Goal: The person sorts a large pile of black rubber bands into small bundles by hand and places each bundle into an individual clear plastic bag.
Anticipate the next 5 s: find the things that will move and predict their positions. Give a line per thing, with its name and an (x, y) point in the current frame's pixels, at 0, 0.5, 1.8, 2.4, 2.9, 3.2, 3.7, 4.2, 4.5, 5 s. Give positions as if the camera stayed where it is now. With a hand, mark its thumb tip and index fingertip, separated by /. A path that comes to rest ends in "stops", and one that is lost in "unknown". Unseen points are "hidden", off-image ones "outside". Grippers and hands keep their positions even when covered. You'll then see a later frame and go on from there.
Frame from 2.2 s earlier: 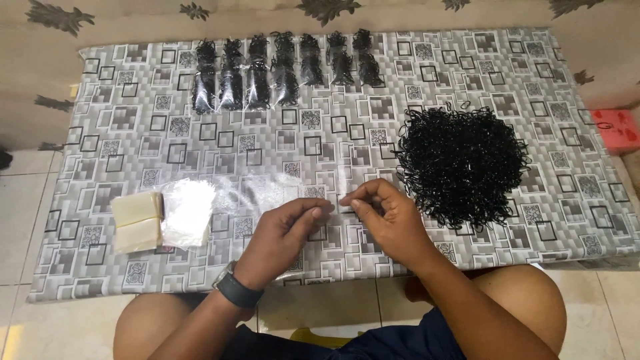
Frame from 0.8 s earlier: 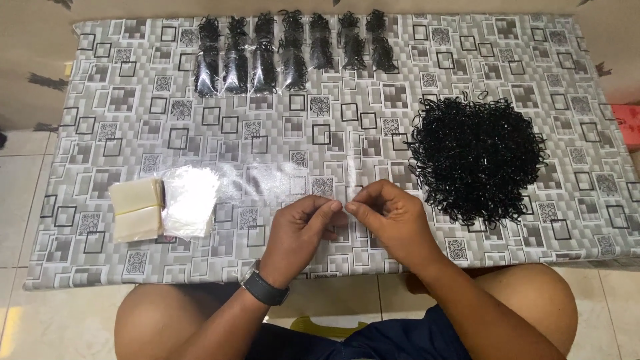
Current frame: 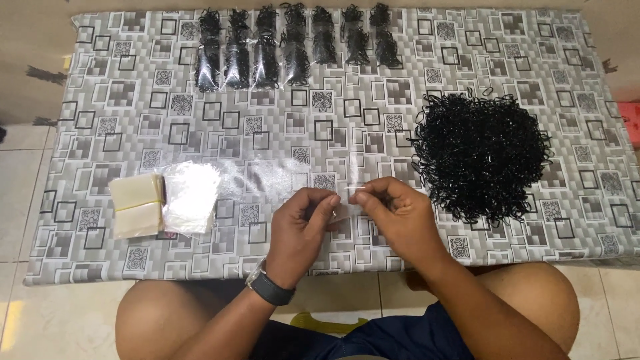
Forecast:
small clear plastic bag: (345, 208) (352, 212) (310, 191) (316, 194) stops
left hand: (335, 198)/(337, 198) (343, 203)/(351, 180) (329, 196)/(316, 161) (333, 200)/(321, 167) stops
right hand: (357, 200)/(355, 196) (369, 206)/(345, 205) (468, 147)/(467, 139) (485, 137)/(481, 116) (508, 103)/(499, 95) (560, 123)/(552, 126) (602, 153)/(580, 168) (486, 140)/(495, 125) (468, 133)/(486, 111) (492, 105)/(490, 94)

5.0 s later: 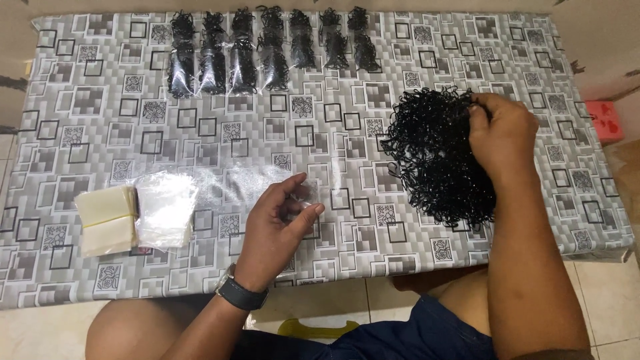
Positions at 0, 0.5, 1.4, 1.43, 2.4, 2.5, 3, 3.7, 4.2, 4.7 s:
right hand: (472, 107)/(470, 97) (453, 118)/(451, 108) (454, 141)/(454, 117) (453, 143)/(455, 121) (418, 166)/(417, 154) (402, 175)/(405, 160) (429, 203)/(432, 168) (362, 161)/(364, 136) (431, 155)/(446, 125) (463, 138)/(468, 115)

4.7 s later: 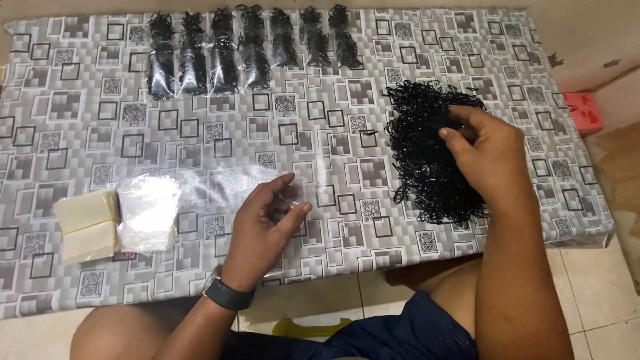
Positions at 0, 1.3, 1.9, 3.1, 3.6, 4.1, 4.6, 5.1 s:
right hand: (446, 132)/(451, 110) (455, 189)/(471, 149) (456, 133)/(464, 107) (438, 128)/(438, 114) (451, 133)/(454, 121) (406, 139)/(417, 102) (455, 115)/(448, 90) (439, 157)/(436, 148)

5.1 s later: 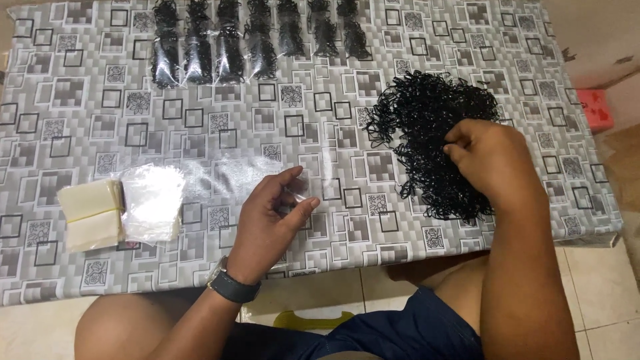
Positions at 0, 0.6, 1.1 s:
small clear plastic bag: (298, 192) (318, 199) (315, 196)
small bundle of black rubber bands: (446, 150) (361, 171) (332, 188)
left hand: (314, 202)/(303, 168) (336, 210)/(321, 171) (333, 207)/(314, 170)
right hand: (448, 152)/(446, 143) (370, 171)/(368, 160) (352, 179)/(340, 180)

